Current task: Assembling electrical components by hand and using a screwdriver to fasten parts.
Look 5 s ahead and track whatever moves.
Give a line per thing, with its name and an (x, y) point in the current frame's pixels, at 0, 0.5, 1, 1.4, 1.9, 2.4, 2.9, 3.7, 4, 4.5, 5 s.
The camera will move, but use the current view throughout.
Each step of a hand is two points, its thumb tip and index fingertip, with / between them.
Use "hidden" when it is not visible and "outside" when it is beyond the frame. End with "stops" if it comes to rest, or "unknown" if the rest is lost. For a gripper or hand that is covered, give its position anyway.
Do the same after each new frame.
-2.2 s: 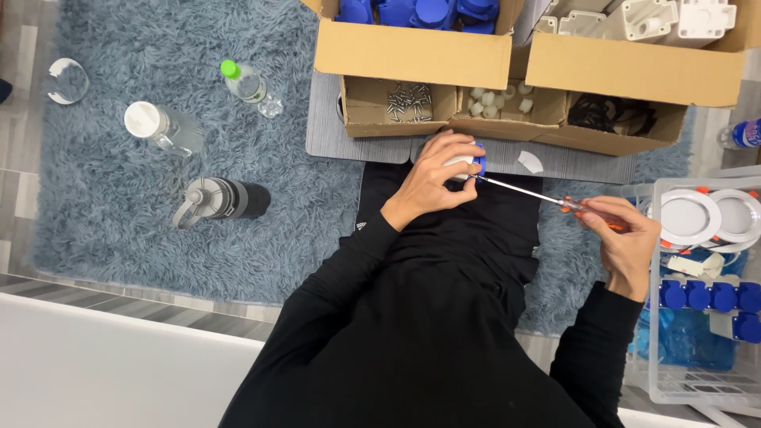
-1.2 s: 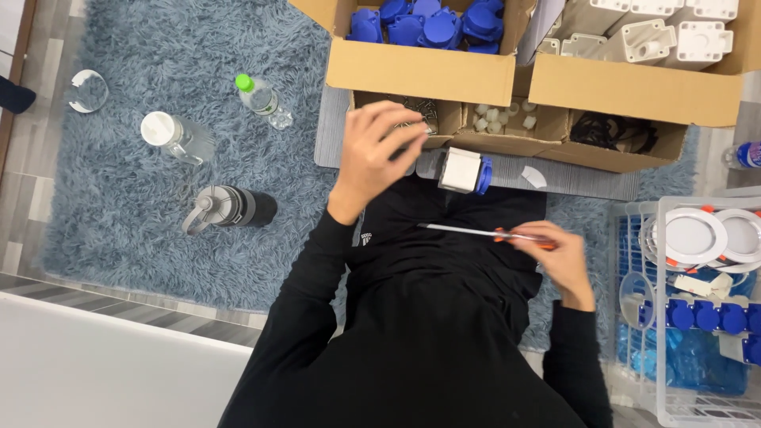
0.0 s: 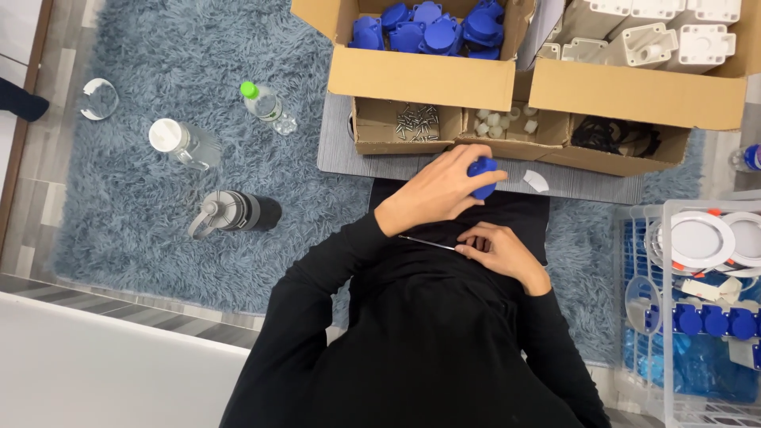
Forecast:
orange-handled screwdriver: (457, 248) (457, 249) (468, 252) (468, 252) (468, 252) (468, 252) (463, 253) (510, 212) (517, 207) (511, 209) (503, 212)
blue socket with flip lid: (482, 178) (471, 175) (482, 204) (489, 217) (449, 177) (428, 171) (410, 157) (418, 161) (416, 164) (418, 174) (414, 168)
left hand: (479, 201)/(499, 173) (473, 198)/(486, 175) (486, 225)/(507, 203) (495, 241)/(504, 219) (466, 206)/(445, 177) (433, 184)/(424, 157) (379, 144)/(407, 134) (404, 152)/(423, 143) (404, 152)/(424, 146) (416, 153)/(431, 160) (413, 147)/(426, 155)
right hand: (461, 251)/(462, 241) (463, 249)/(462, 240) (510, 211)/(513, 196) (512, 198)/(505, 196) (660, 166)/(657, 156) (520, 240)/(525, 222) (494, 268)/(488, 254) (541, 234)/(557, 212) (550, 227)/(566, 209) (541, 228)/(562, 211) (531, 229)/(545, 213)

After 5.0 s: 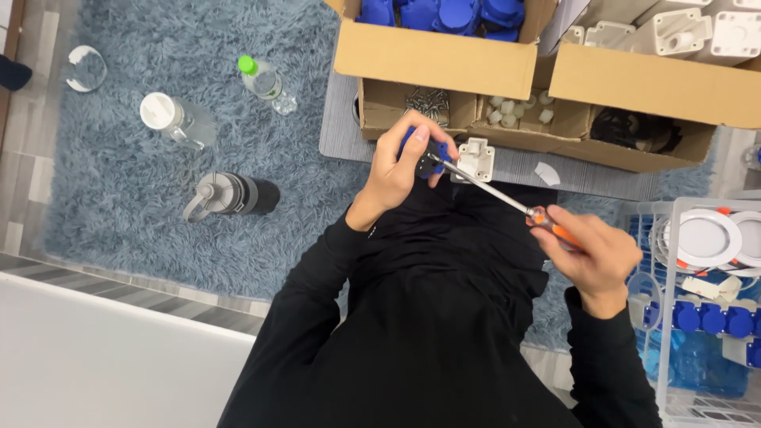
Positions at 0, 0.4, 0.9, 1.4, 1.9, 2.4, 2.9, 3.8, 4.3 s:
orange-handled screwdriver: (520, 207) (506, 208) (504, 209) (519, 210) (500, 215) (499, 216) (510, 215) (487, 222) (457, 234)
blue socket with flip lid: (426, 155) (421, 154) (427, 159) (433, 153) (430, 157) (430, 158) (429, 155) (418, 162) (425, 173)
left hand: (425, 132)/(439, 141) (421, 131)/(442, 144) (431, 145)/(444, 150) (432, 134)/(447, 141) (428, 133)/(447, 146) (427, 135)/(450, 148) (423, 130)/(443, 143) (421, 144)/(437, 150) (446, 198)/(437, 150)
right hand: (540, 223)/(557, 207) (536, 219)/(527, 208) (540, 225)/(528, 218) (536, 229)/(546, 211) (532, 229)/(523, 217) (537, 229)/(520, 221) (528, 232)/(531, 215) (516, 233)/(503, 222) (475, 248)/(472, 232)

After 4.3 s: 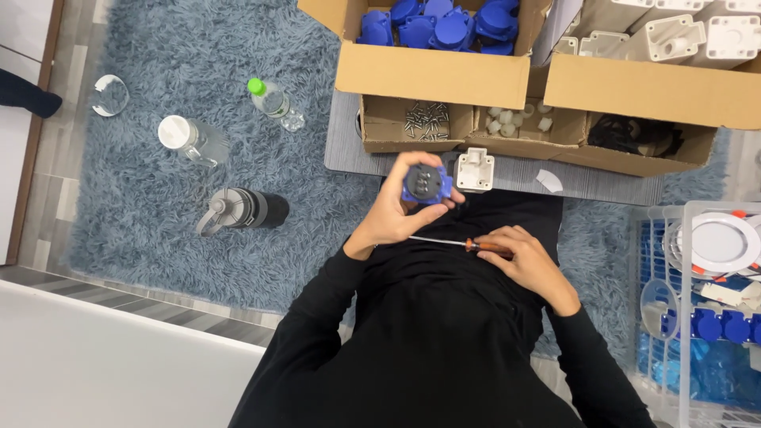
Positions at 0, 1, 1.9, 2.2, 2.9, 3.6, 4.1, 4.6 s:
blue socket with flip lid: (426, 183) (473, 236) (477, 236) (485, 232) (480, 238) (474, 236) (477, 238) (484, 233)
left hand: (446, 207)/(436, 162) (460, 210)/(483, 220) (466, 215)/(486, 220) (453, 230)/(460, 198) (336, 193)/(359, 154) (267, 166)/(265, 152) unknown
right hand: (480, 257)/(477, 241) (456, 254)/(474, 211) (455, 257)/(478, 219) (464, 253)/(490, 217) (458, 260)/(483, 222) (455, 259)/(480, 221) (457, 257)/(482, 221) (466, 258)/(491, 219)

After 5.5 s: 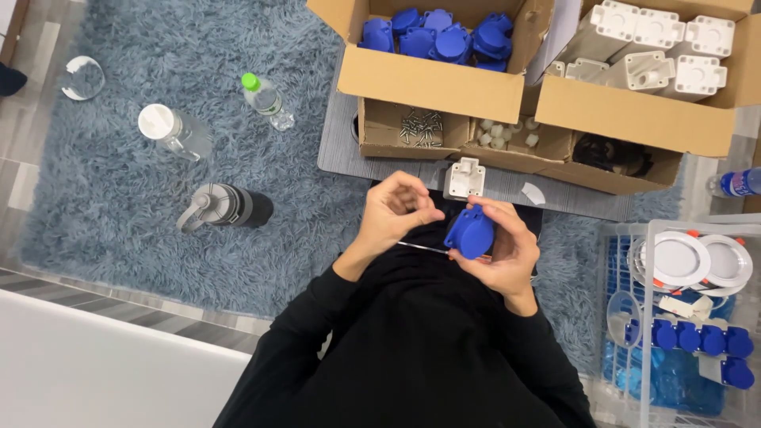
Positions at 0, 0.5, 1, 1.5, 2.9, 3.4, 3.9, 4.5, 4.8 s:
blue socket with flip lid: (471, 232) (467, 228) (467, 229) (469, 231) (469, 215) (445, 34) (426, 38) (426, 38) hidden
white plastic socket housing: (466, 180) (466, 180) (466, 180) (466, 180) (466, 180) (466, 180) (471, 178) (451, 184) (455, 186)
left hand: (440, 216)/(430, 192) (445, 206)/(465, 196) (444, 212)/(469, 201) (455, 224)/(475, 206) (477, 229)/(490, 194) (466, 61)/(469, 33) (438, 133)/(441, 117) (459, 202)/(447, 153) (465, 202)/(458, 165)
right hand: (443, 252)/(481, 209) (441, 240)/(479, 203) (448, 250)/(490, 207) (447, 244)/(490, 214) (480, 232)/(490, 210) (472, 209)/(486, 181) (466, 195)/(473, 190) (486, 207)/(502, 185) (519, 206)/(524, 190)

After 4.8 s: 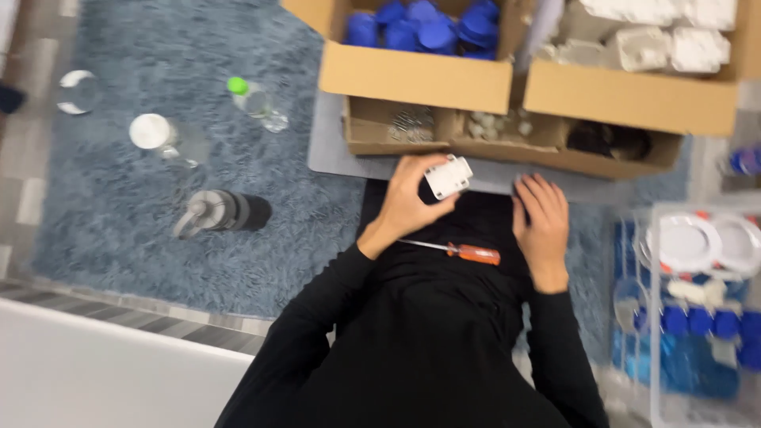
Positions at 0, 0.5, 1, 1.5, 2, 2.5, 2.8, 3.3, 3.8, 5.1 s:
white plastic socket housing: (447, 178) (461, 176) (462, 179) (463, 180) (460, 181) (456, 183) (455, 183) (454, 185) (455, 186) (462, 181)
left hand: (457, 195)/(447, 158) (471, 193)/(455, 158) (472, 196)/(456, 162) (472, 196)/(457, 163) (470, 198)/(456, 163) (460, 201)/(452, 161) (466, 203)/(452, 161) (466, 205)/(451, 161) (469, 207)/(452, 163) (472, 202)/(466, 159)
right hand: (514, 195)/(518, 179) (526, 191)/(541, 175) (541, 182)/(537, 177) (548, 180)/(544, 166) (473, 177)/(469, 171) (459, 174)/(454, 162) (458, 169)/(450, 161) (456, 171)/(450, 165) (458, 171)/(453, 166) (485, 180)/(482, 175)

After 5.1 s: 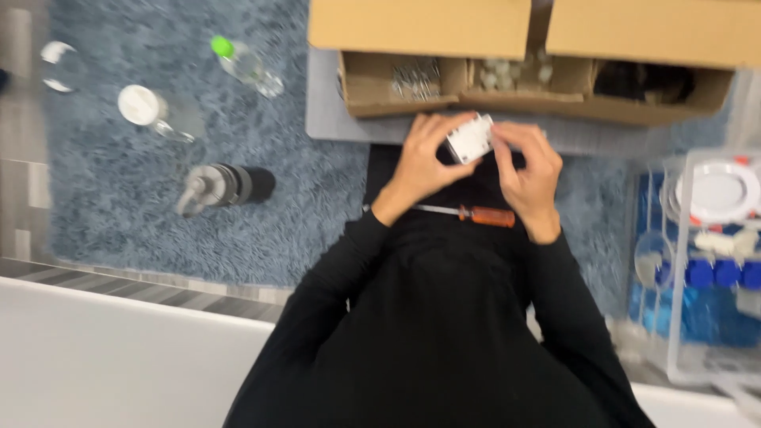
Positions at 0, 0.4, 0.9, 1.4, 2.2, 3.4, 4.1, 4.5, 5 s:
white plastic socket housing: (470, 139) (468, 137) (470, 139) (469, 143) (482, 153) (472, 146) stops
left hand: (481, 161)/(474, 113) (480, 155)/(471, 110) (480, 161)/(475, 112) (479, 165)/(475, 117) (479, 181)/(483, 132) (472, 165)/(472, 122) stops
right hand: (496, 137)/(493, 131) (494, 134)/(487, 131) (493, 141)/(487, 136) (494, 146)/(491, 139) (529, 145)/(533, 141) (475, 127)/(472, 121) (473, 127)/(470, 122) stops

